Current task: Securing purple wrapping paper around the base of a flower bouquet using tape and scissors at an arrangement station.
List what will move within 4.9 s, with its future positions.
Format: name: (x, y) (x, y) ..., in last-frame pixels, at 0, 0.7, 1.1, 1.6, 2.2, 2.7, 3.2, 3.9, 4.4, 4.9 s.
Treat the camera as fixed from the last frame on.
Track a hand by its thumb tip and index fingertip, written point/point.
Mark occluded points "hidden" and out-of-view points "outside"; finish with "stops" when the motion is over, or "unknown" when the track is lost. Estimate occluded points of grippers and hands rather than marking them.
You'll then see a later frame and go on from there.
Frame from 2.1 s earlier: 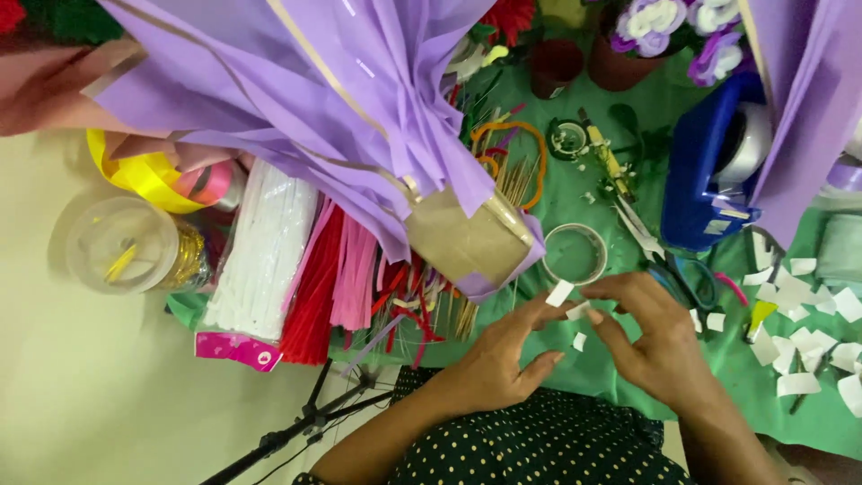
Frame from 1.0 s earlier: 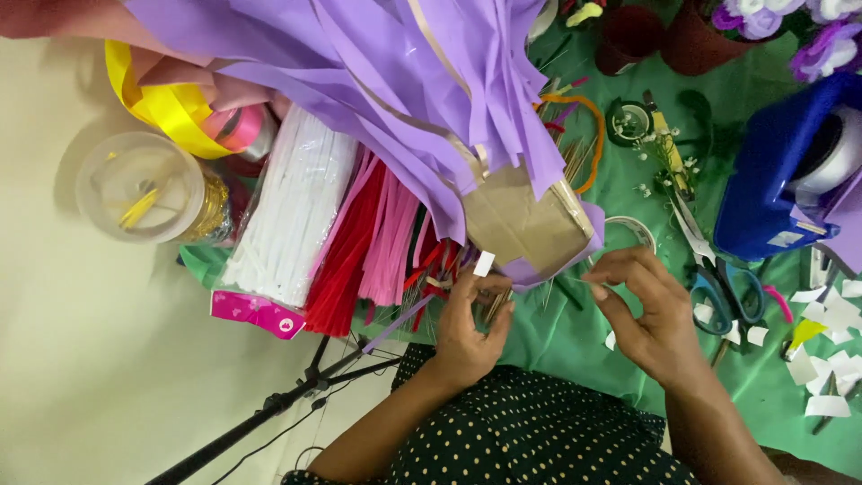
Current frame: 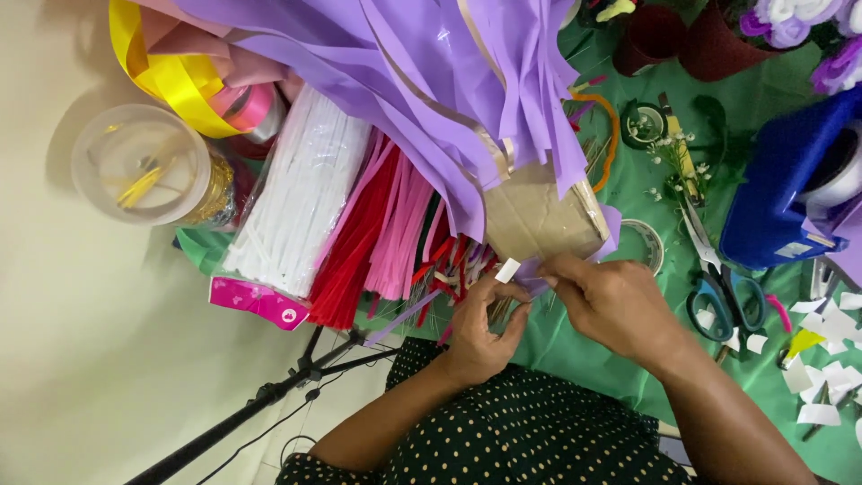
small white tape piece: (508, 271) (506, 269) (502, 265) (473, 245) (466, 239) (459, 242) (496, 289) (606, 339) (588, 290) (574, 250)
left hand: (527, 304)/(508, 272) (522, 301)/(507, 271) (519, 298)/(505, 265) (538, 274)/(495, 249) (541, 270)/(470, 229) (545, 276)/(461, 233) (528, 322)/(505, 291) (605, 370)/(605, 332) (601, 334)/(596, 291) (599, 334)/(598, 291)
right hand: (554, 279)/(552, 279) (551, 280)/(556, 286) (551, 279)/(559, 284) (556, 283)/(555, 279) (569, 291)/(543, 275) (624, 284)/(596, 255) (631, 288)/(610, 263) (621, 340)/(619, 339) (654, 264)/(644, 256) (587, 239)/(585, 246)

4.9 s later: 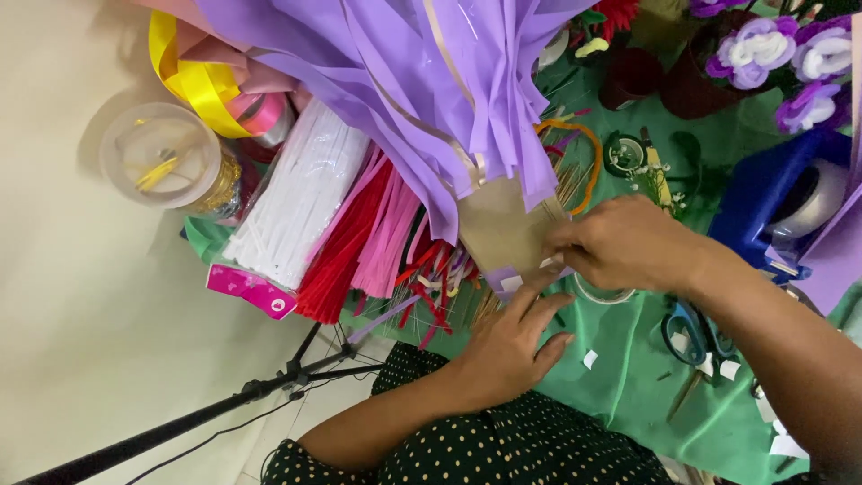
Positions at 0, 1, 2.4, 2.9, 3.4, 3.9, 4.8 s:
bouquet wrapped in purple paper: (427, 94) (427, 94) (427, 94) (427, 94) (427, 94) (449, 72) (456, 70)
small white tape piece: (552, 261) hidden hidden hidden hidden (558, 279) (558, 279)
left hand: (569, 338)/(570, 299) (557, 326)/(561, 301) (558, 251)/(542, 275) (556, 259)/(536, 268) (557, 258)/(537, 255) (477, 273)/(449, 239) (506, 271)/(470, 228)
right hand: (564, 251)/(563, 258) (584, 275)/(571, 269) (582, 296)/(566, 263) (603, 299)/(580, 273) (603, 273)/(601, 241) (569, 278)/(574, 233) (615, 299)/(617, 253)

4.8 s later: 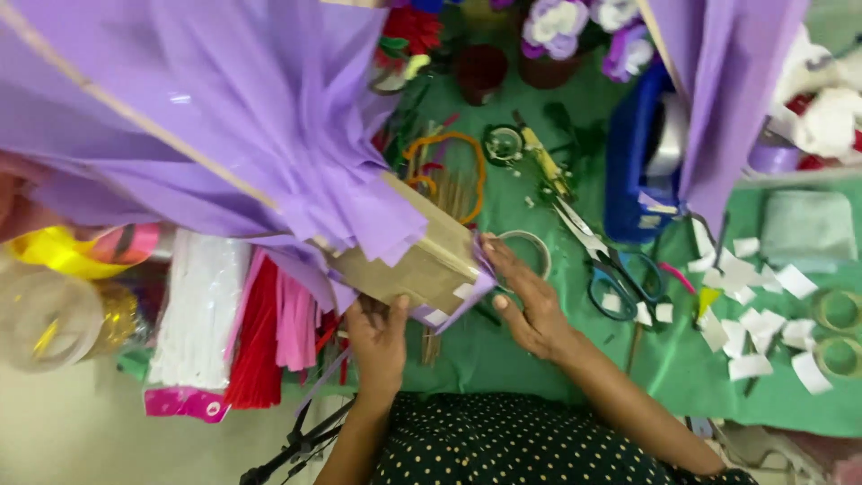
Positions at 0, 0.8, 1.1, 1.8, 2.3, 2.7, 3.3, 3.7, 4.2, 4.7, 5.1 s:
teal-handled scissors: (605, 257) (605, 257) (606, 252) (635, 269) (656, 339) (643, 324) (637, 323) (641, 322) (643, 315) (625, 281) (599, 285)
white tape roll: (519, 261) (519, 261) (519, 261) (537, 288) (549, 291) (551, 297) (550, 297) (553, 294) (553, 289) (540, 271) (557, 301)
small white tape piece: hidden hidden hidden hidden hidden hidden hidden hidden (561, 271) (552, 279) (544, 287)
left hand: (409, 297)/(366, 267) (531, 386)/(546, 356) (534, 308)/(546, 291) (542, 310)/(541, 260) (553, 315)/(561, 285) (556, 321)/(567, 296) (556, 316)/(569, 292) (555, 312)/(571, 288) (557, 306)/(571, 262) (552, 300)/(570, 246) (563, 321)/(571, 271)
right hand: (497, 295)/(486, 251) (585, 287)/(590, 268) (626, 296)/(645, 271) (663, 309)/(672, 285) (690, 390)/(708, 345) (673, 370)/(690, 327) (669, 354)/(685, 319) (670, 352)/(692, 331) (665, 349)/(697, 316) (647, 310)/(669, 300) (626, 298)/(621, 280)

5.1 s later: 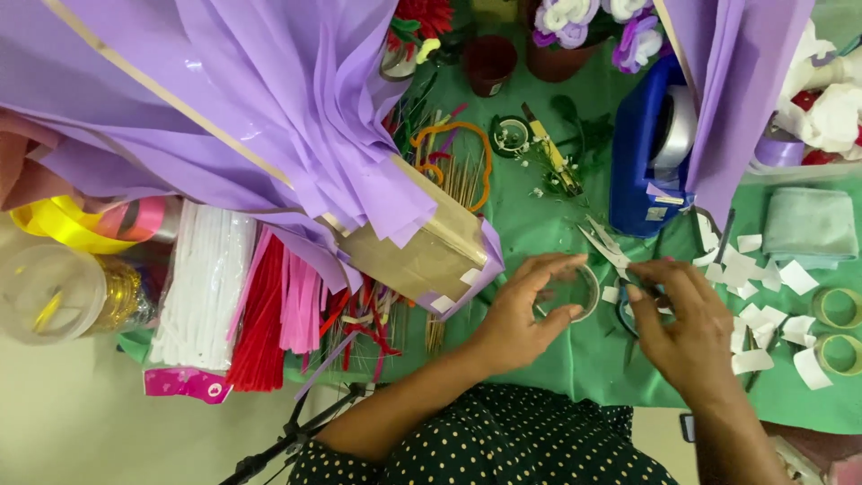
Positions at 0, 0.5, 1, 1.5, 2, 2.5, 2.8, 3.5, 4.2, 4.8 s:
small white tape piece: (554, 275) (544, 284) (558, 313) (577, 303) (522, 264) (504, 257) stops
left hand: (573, 310)/(582, 259) (545, 314)/(555, 276) (549, 348)/(564, 295) (493, 264)/(490, 260) (500, 216)/(486, 237) (510, 209)/(494, 231) (507, 208)/(505, 229) (495, 283)/(485, 279) (491, 299)/(495, 273) (479, 296)/(496, 267)
right hand: (635, 288)/(631, 270) (600, 283)/(591, 269) (573, 309)/(574, 313) (591, 302)/(589, 306) (533, 258)/(534, 257) (510, 251)/(525, 254) (509, 249)/(518, 253) (504, 244)/(512, 250) stops

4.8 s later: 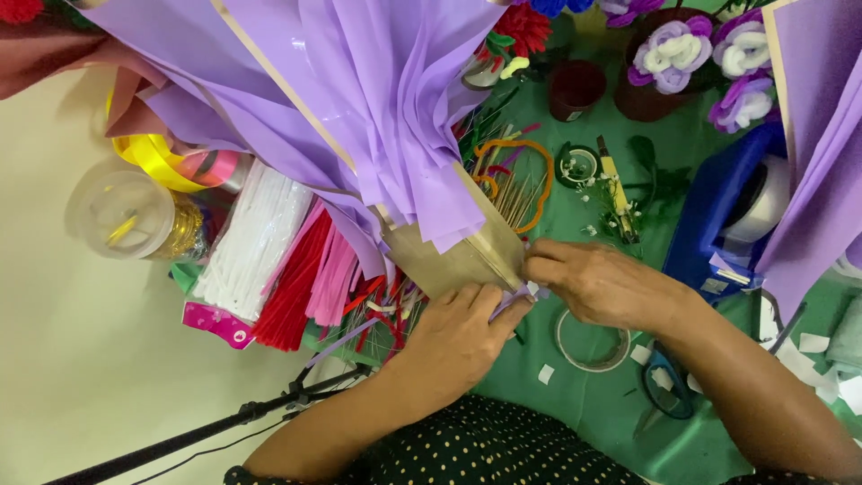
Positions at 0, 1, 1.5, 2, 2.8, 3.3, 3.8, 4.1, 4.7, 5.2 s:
bouquet wrapped in purple paper: (353, 124) (353, 124) (353, 124) (353, 124) (353, 124) (370, 141) (367, 149) stops
left hand: (500, 320)/(524, 296) (507, 302)/(521, 287) (499, 295)/(515, 282) (498, 323)/(485, 286) (439, 309)/(438, 307) (436, 319)/(432, 310) (450, 323)/(437, 320) (448, 314)/(439, 311) (464, 319)/(421, 270) (464, 315)/(438, 275)
right hand: (543, 279)/(541, 286) (539, 277)/(530, 268) (562, 281)/(548, 251) (581, 301)/(569, 273) (523, 310)/(549, 272) (509, 307)/(543, 239) (468, 325)/(558, 281) (471, 325)/(547, 282) (464, 326)/(539, 277) (465, 329)/(541, 279)

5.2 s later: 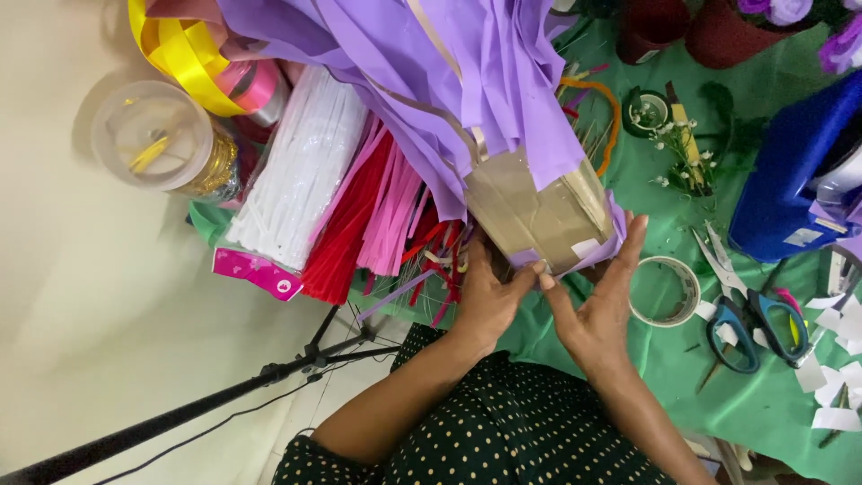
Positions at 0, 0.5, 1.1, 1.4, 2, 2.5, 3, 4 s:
right hand: (545, 279)/(650, 221) (547, 277)/(644, 220) (541, 278)/(637, 221) (539, 280)/(628, 220) stops

